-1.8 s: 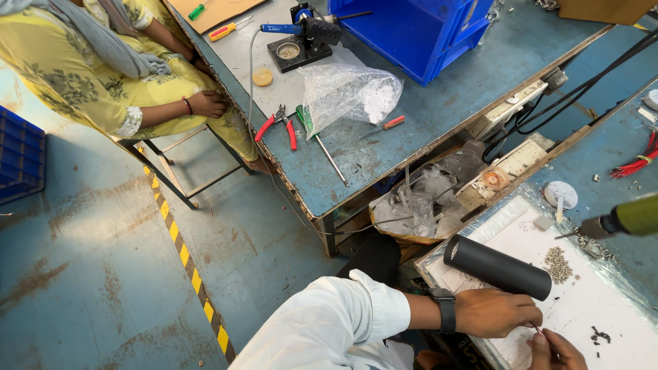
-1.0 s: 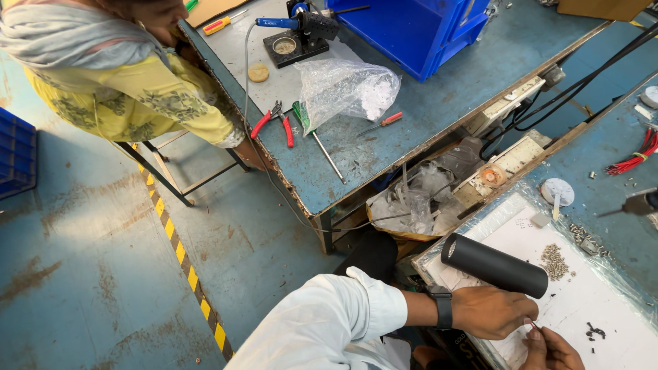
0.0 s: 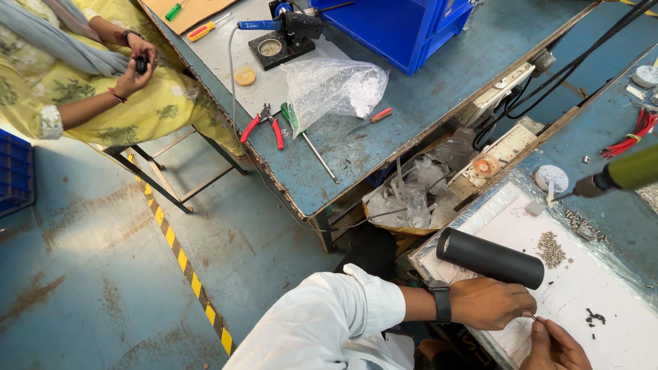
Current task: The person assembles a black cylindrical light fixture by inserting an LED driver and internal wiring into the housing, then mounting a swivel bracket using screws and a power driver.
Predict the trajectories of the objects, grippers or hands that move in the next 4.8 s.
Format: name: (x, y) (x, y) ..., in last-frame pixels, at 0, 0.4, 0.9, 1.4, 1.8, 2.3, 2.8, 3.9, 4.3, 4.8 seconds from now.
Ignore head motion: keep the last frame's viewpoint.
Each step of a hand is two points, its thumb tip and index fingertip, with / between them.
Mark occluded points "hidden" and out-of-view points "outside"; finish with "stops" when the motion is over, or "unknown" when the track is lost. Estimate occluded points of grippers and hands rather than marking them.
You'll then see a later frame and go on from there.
black cylindrical housing: (490, 258) (490, 258) (490, 258) (490, 258) (490, 258) (490, 258) (490, 258) (507, 263) outside outside
left hand: (527, 317)/(530, 312) (524, 317)/(525, 311) (526, 316)/(526, 309) (513, 308)/(517, 303) (508, 289)/(505, 288) (531, 312)/(530, 310) (520, 309)/(520, 308) (515, 313)/(521, 308) (511, 322)/(533, 321) (510, 321)/(527, 315)
right hand: (537, 327)/(540, 325) (535, 324)/(539, 329) (535, 323)/(545, 330) (539, 328)/(554, 331) (537, 315)/(551, 313) (618, 342)/(633, 342) outside (517, 279)/(525, 275) (633, 319)/(654, 318) outside

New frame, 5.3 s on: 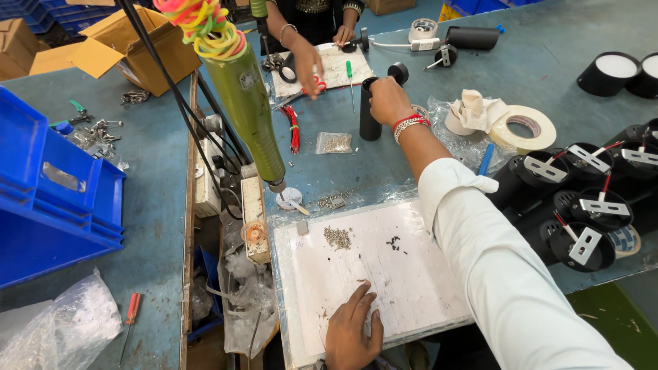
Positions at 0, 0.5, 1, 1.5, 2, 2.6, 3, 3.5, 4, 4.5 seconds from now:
small grey block: (302, 227) (302, 227) (305, 225) (309, 223) (358, 188) (385, 185) (402, 182) (401, 180) (406, 185) (407, 185)
right hand: (372, 101)/(375, 97) (344, 110)/(342, 91) (347, 203)/(345, 196) (306, 224)/(302, 216) (365, 194)/(353, 177) (394, 188)/(385, 177) (413, 179)/(404, 173) (413, 182)/(402, 172) (408, 183)/(406, 173) (412, 177)/(410, 174)

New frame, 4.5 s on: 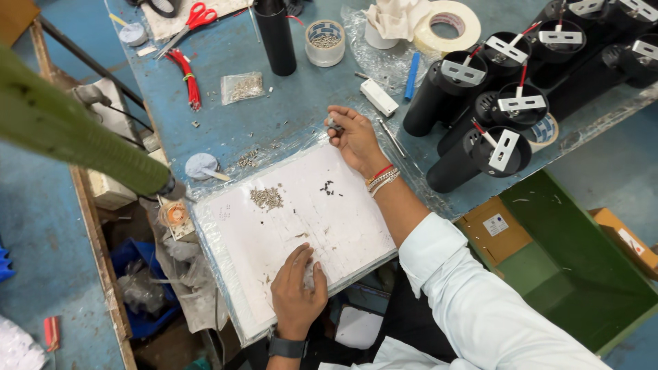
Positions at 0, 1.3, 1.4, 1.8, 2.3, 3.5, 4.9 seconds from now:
small grey block: (333, 123) (324, 114) stops

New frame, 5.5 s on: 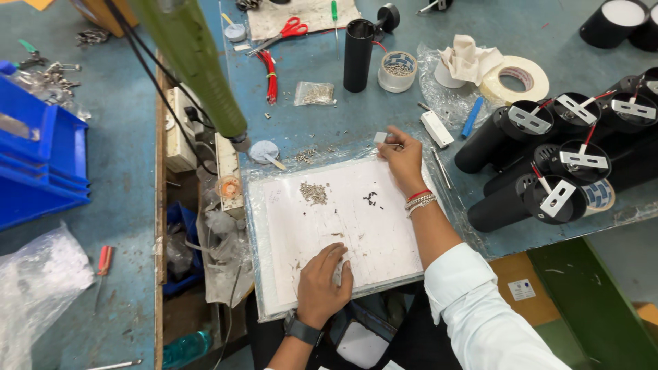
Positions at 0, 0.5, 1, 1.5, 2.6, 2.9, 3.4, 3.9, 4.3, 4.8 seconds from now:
small grey block: (380, 138) (358, 119) hidden hidden hidden (377, 142) stops
black cylindrical housing: hidden (282, 61) (282, 61) (278, 52) (335, 35) (412, 176) (382, 235) (332, 244) (319, 237) (319, 237)
white LED driver: hidden hidden hidden hidden (344, 83) (402, 214) (365, 269) (335, 276) (327, 271) (339, 270)
black swivel bracket with round base: hidden hidden (317, 44) hidden (352, 156) (385, 264) (386, 326) (399, 352) (404, 332) (419, 305)
left hand: (345, 262)/(344, 249) (343, 262)/(342, 249) (350, 259)/(348, 245) (345, 254)/(342, 241) (344, 262)/(334, 239) (379, 281)/(349, 240) (384, 315)/(381, 295) (388, 345)/(381, 320) (389, 325)/(381, 305) (378, 304)/(373, 296)
right hand: (378, 145)/(387, 127) (358, 113)/(362, 97) (311, 85)/(325, 42) (277, 62)/(288, 22) (369, 46)/(394, 29) (437, 183)/(465, 177) (393, 244)/(406, 225) (347, 263)/(341, 241) (373, 272)/(355, 216) (420, 331)/(402, 268)

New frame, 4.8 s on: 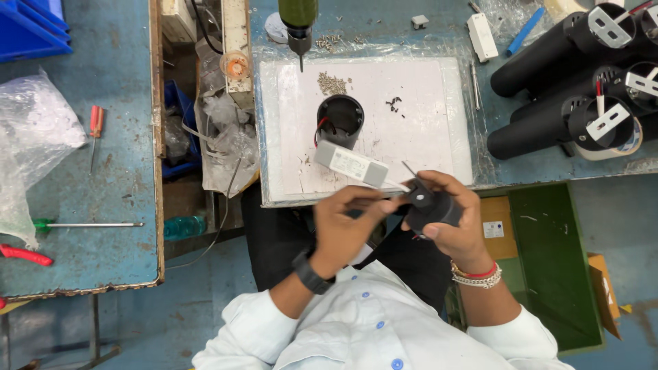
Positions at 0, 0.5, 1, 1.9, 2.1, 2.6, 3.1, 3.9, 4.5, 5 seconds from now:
black cylindrical housing: (338, 123) (347, 137) (359, 174) (354, 176) (352, 174) (345, 176) (344, 173) (348, 174) stops
white LED driver: (351, 164) (375, 174) (399, 149) (379, 145) (367, 145) (375, 150) (363, 150) (342, 163) stops
black swivel bracket with round base: (431, 206) (465, 214) (501, 176) (476, 168) (446, 175) (466, 165) (458, 166) (413, 174) (407, 178) (406, 170)
left hand: (384, 204)/(380, 197) (365, 157)/(340, 108) (386, 178)/(359, 150) (361, 170)/(352, 144) (354, 171)/(348, 146) (363, 175)/(350, 149) (377, 177)/(375, 131) (353, 172)/(339, 141) (351, 162)/(350, 130) (360, 160)/(349, 135)
right hand: (426, 229)/(417, 173) (470, 236)/(452, 177) (527, 203)/(490, 134) (491, 198)/(469, 125) (453, 204)/(437, 128) (479, 195)/(457, 123) (468, 196)/(447, 127) (410, 204)/(401, 132) (391, 204)/(392, 140) (394, 194)/(395, 142)

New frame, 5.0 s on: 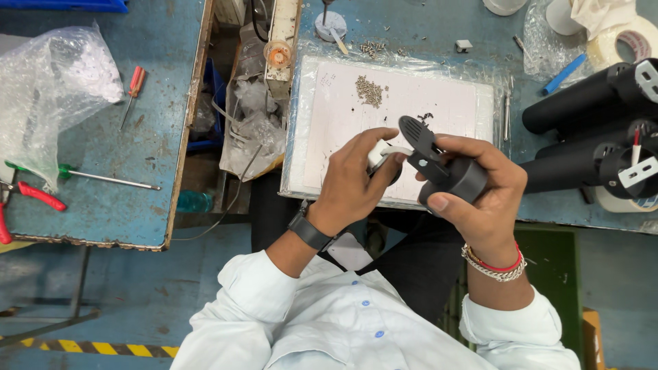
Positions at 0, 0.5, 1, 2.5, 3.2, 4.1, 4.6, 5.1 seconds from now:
black cylindrical housing: (386, 170) (375, 172) (376, 173) (372, 178) (381, 179) (388, 178) (385, 171) (391, 173)
white LED driver: (378, 154) (368, 157) (370, 157) (367, 166) (367, 160) (371, 159) (374, 158) (381, 158)
black swivel bracket with round base: (448, 173) (439, 173) (437, 173) (429, 181) (427, 187) (451, 179) (442, 181) (441, 183)
left hand: (398, 158)/(392, 132) (389, 165)/(380, 127) (387, 163)/(380, 133) (386, 166)/(377, 147) (383, 160)/(373, 142) (397, 161)/(410, 150) (381, 163)/(394, 139) (388, 166)/(393, 150)
right hand: (430, 194)/(439, 145) (429, 188)/(434, 140) (424, 191)/(431, 143) (416, 205)/(425, 154) (407, 214)/(422, 165) (452, 185)/(437, 149) (428, 196)/(432, 152) (421, 201)/(433, 157)

